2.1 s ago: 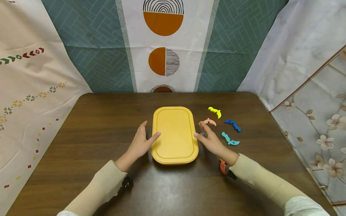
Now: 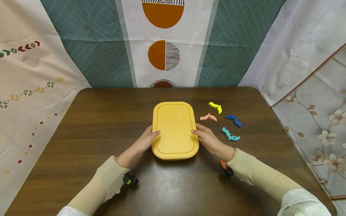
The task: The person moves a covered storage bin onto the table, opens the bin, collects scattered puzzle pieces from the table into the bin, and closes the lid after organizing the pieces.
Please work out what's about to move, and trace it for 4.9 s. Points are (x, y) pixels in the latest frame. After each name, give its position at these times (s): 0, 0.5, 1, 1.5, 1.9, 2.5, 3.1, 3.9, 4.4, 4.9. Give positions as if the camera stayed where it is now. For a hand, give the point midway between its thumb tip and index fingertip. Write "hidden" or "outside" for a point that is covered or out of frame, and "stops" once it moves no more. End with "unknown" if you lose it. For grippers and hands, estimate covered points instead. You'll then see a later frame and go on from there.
yellow plastic lid: (175, 130) (175, 129) (174, 128) (174, 129) (174, 128) (174, 127) (173, 126) (170, 125) (167, 124) (162, 125)
left hand: (156, 128) (156, 128) (154, 129) (155, 131) (156, 133) (154, 133) (152, 135) (149, 134) (144, 135) (139, 137)
right hand: (191, 127) (191, 127) (188, 130) (187, 131) (187, 132) (190, 131) (190, 131) (189, 129) (186, 128) (182, 129)

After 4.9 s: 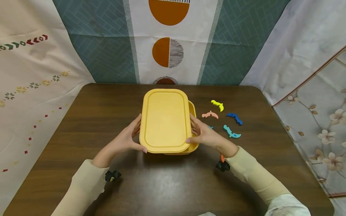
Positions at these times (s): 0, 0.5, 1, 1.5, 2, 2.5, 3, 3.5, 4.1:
yellow plastic lid: (165, 120) (158, 122) (152, 123) (143, 123) (139, 127) (136, 129) (132, 130) (128, 134) (124, 137)
left hand: (143, 131) (134, 134) (127, 136) (118, 137) (114, 139) (112, 140) (106, 144) (102, 148) (97, 152)
right hand: (185, 125) (177, 128) (172, 131) (164, 131) (159, 133) (156, 135) (151, 139) (148, 141) (143, 145)

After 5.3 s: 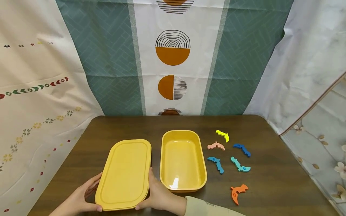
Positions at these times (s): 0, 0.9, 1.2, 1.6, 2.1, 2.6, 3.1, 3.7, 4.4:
left hand: (100, 189) (103, 189) (105, 188) (107, 187) (108, 186) (107, 180) (111, 170) (124, 164) (134, 161)

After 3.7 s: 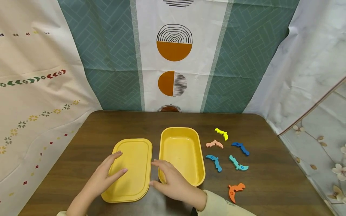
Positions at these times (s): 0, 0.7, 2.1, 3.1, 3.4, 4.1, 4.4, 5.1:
teal-blue dinosaur puzzle piece: (215, 161) (215, 161) (215, 161) (215, 161) (215, 161) (218, 161) (217, 162) (211, 151)
left hand: (123, 161) (133, 158) (155, 162) (164, 168) unknown
right hand: (149, 173) (167, 158) (210, 148) (211, 158) (209, 158) (210, 159) (211, 160) (208, 150)

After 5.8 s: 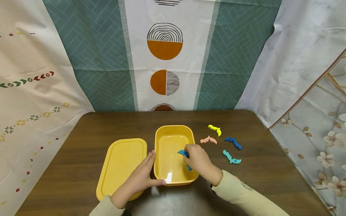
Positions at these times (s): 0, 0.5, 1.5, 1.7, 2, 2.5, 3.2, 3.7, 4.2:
teal-blue dinosaur puzzle piece: (186, 156) (181, 162) (180, 168) stops
right hand: (184, 156) (179, 162) (179, 168) (177, 166) (179, 158) (192, 149) (207, 148) (217, 150) (223, 155)

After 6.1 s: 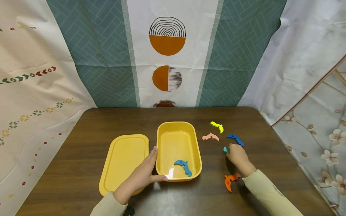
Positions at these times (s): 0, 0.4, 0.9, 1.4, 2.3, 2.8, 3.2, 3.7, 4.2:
light turquoise dinosaur puzzle piece: (229, 154) (227, 153) (223, 149) (217, 145) (203, 142) (194, 144) (187, 144) (182, 150) (181, 152)
right hand: (227, 154) (225, 153) (221, 148) (216, 145) (201, 142) (191, 143) (184, 143) (180, 149) (177, 151)

